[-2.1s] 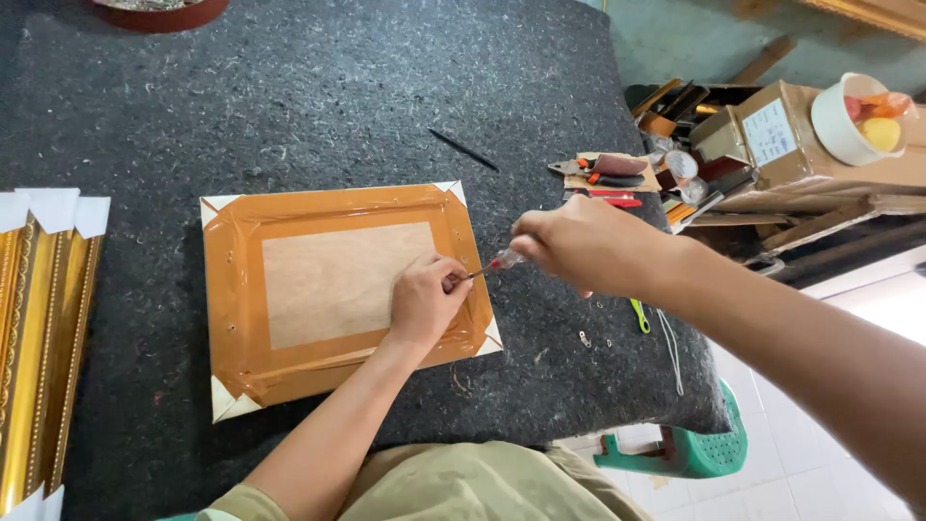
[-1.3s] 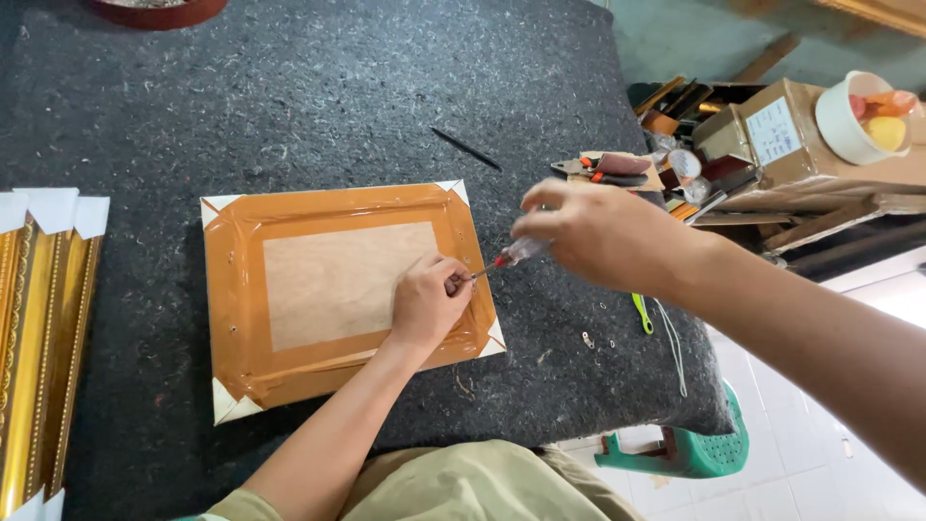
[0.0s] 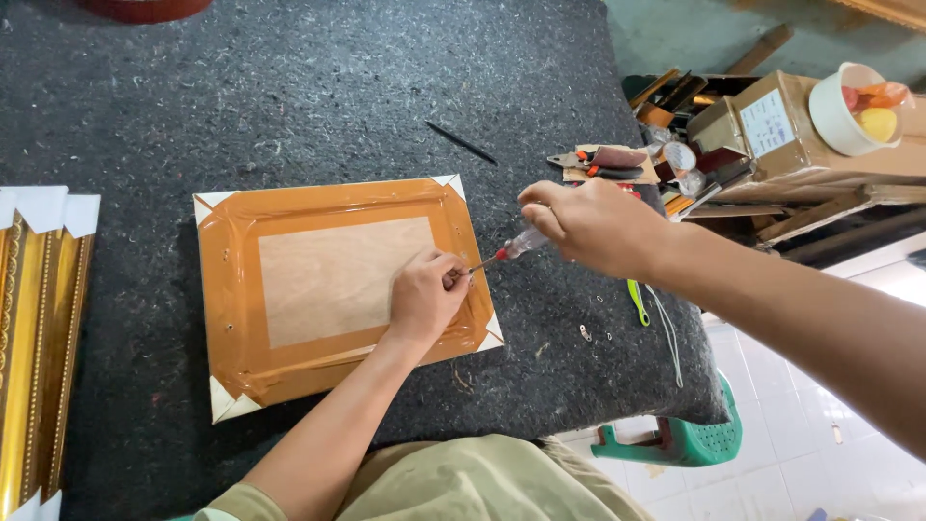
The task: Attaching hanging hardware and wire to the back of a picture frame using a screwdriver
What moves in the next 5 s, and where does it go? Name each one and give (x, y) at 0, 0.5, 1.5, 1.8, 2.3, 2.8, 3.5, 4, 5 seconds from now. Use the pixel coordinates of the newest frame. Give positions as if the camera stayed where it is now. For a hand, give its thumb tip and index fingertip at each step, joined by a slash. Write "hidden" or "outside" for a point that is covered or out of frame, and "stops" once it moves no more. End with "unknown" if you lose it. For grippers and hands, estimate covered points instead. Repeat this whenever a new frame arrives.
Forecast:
right hand: (531, 213)/(522, 206) (524, 233)/(521, 218) (531, 204)/(565, 227) (534, 241)/(523, 231) (537, 235)/(521, 234) (545, 232)/(550, 230) (535, 218)/(530, 225) (526, 214)/(526, 228) (528, 222)/(522, 234)

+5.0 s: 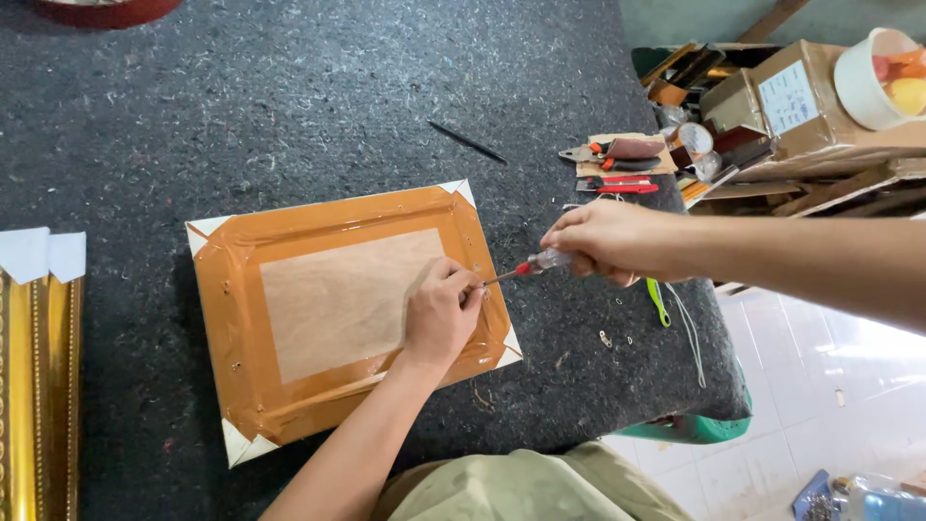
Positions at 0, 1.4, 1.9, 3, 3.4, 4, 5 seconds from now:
screwdriver with clear and red handle: (524, 269) (539, 294) stops
small metal hanger plate: (605, 339) (605, 339) (605, 339) hidden hidden (619, 316) (626, 316)
small metal hanger ring: (629, 340) (629, 340) hidden (656, 319) (648, 310) stops
left hand: (477, 294)/(477, 290) (547, 373)/(552, 356) (638, 364)/(647, 358) (678, 317)/(685, 314) (658, 310)/(670, 295) (666, 311)/(666, 304) (677, 308)/(659, 305)
right hand: (548, 239)/(540, 248) (633, 366)/(629, 349) (655, 345)/(654, 345) (696, 318)/(687, 310) (691, 308)/(677, 300) (683, 307)/(671, 302) (694, 314)/(678, 308)

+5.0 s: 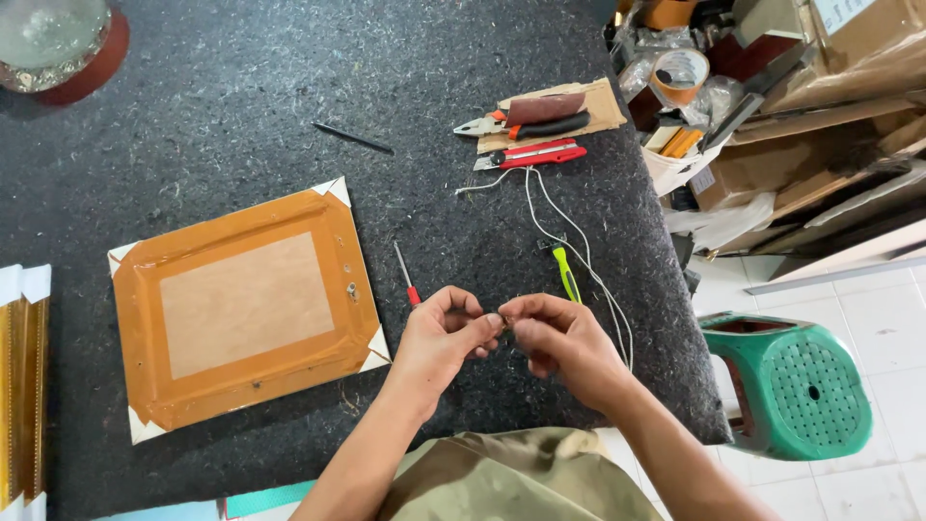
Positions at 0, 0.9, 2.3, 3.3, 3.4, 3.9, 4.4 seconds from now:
small metal hanger plate: (502, 320) (512, 322) (506, 310) (524, 309) (510, 305) (500, 299) (489, 293)
small metal hanger ring: (508, 320) (516, 323) (505, 312) (529, 312) (548, 294) hidden hidden
left hand: (498, 318)/(482, 315) (499, 323)/(473, 316) (494, 314)/(472, 306) (509, 311)/(479, 299) (497, 308)/(475, 296) (482, 310)/(497, 299) (481, 302)/(487, 282)
right hand: (515, 327)/(509, 317) (524, 321)/(521, 315) (512, 314)/(511, 303) (529, 318)/(535, 303) (552, 295)/(553, 284) (528, 320)/(533, 316) (509, 317)/(506, 304)

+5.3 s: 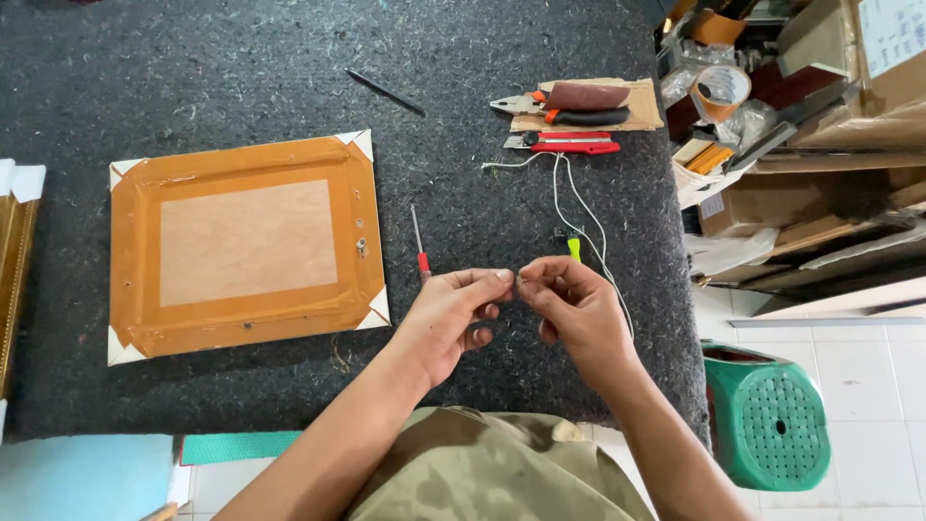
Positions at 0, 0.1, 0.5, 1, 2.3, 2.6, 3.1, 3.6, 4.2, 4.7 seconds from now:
left hand: (509, 277)/(511, 282) (506, 273)/(508, 279) (508, 276)/(513, 277) (513, 280)/(516, 285) (495, 280)/(499, 287) (503, 286)/(507, 287) (500, 284)/(501, 294) (499, 284)/(501, 294) (513, 297)/(511, 304) (514, 294)/(511, 304)

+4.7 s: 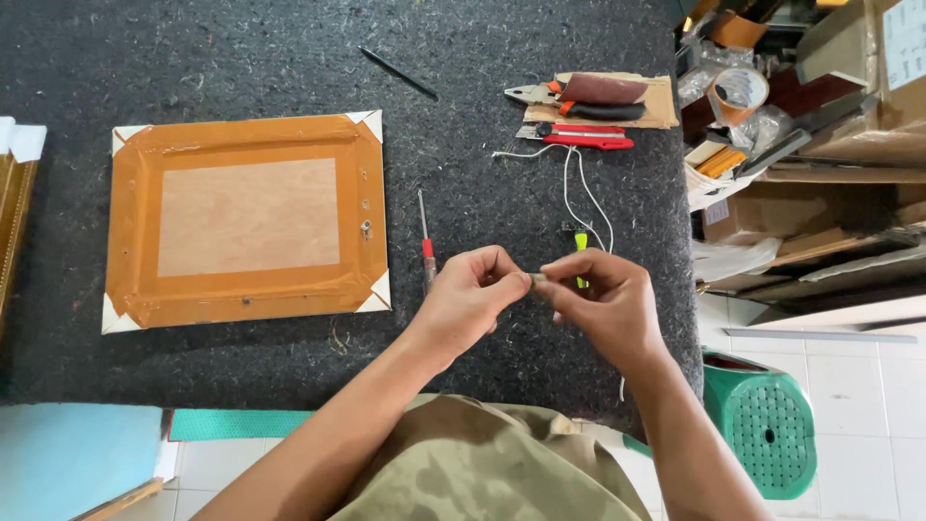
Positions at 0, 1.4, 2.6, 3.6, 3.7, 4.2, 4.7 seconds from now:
small metal hanger plate: (535, 278) (520, 281) (524, 296) (527, 304) (531, 302) hidden hidden
left hand: (525, 284)/(522, 294) (518, 290)/(513, 283) (520, 303)/(521, 293) (515, 304)/(493, 276) (519, 303)/(498, 274) (493, 288)/(505, 277) (500, 305)/(504, 301)
right hand: (538, 288)/(546, 274) (531, 284)/(533, 273) (532, 300)/(531, 286) (529, 300)/(529, 295) (535, 296)/(531, 294) (574, 277)/(562, 262) (704, 318)/(701, 306)

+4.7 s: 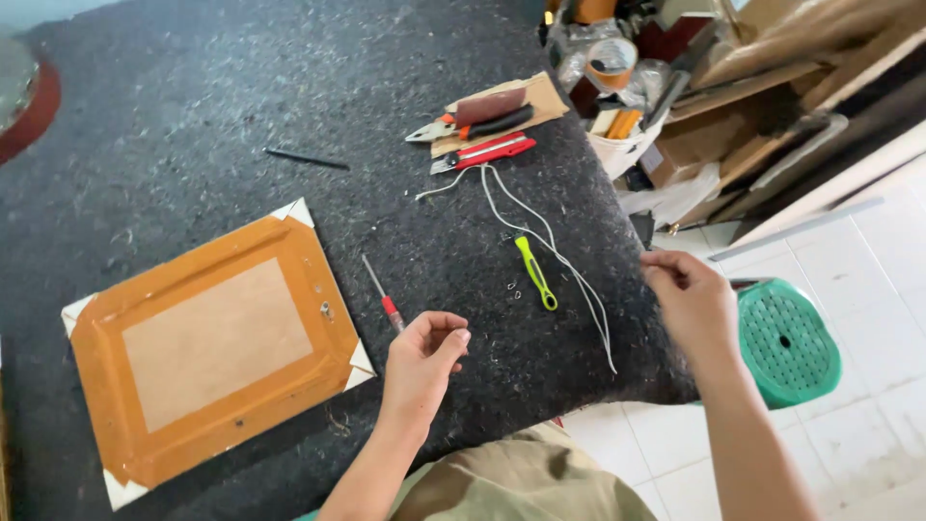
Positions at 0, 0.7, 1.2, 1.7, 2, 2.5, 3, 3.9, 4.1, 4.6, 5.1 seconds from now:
cream cloth tote bag: hidden hidden (686, 319) (919, 243) outside (454, 178) (340, 244) (390, 210) (376, 218) (398, 215) (400, 218)
left hand: (463, 334)/(466, 328) (706, 413)/(706, 407) (705, 377)/(706, 372) (775, 363)/(769, 363) (745, 275)/(741, 278) (468, 260)/(468, 262) (243, 344)/(263, 336) (346, 278)/(340, 276) (383, 281)/(369, 277) (395, 256)/(402, 247) (407, 261)/(410, 259)
right hand: (649, 272)/(643, 262) (689, 352)/(658, 348) (703, 322)/(688, 332) outside unknown

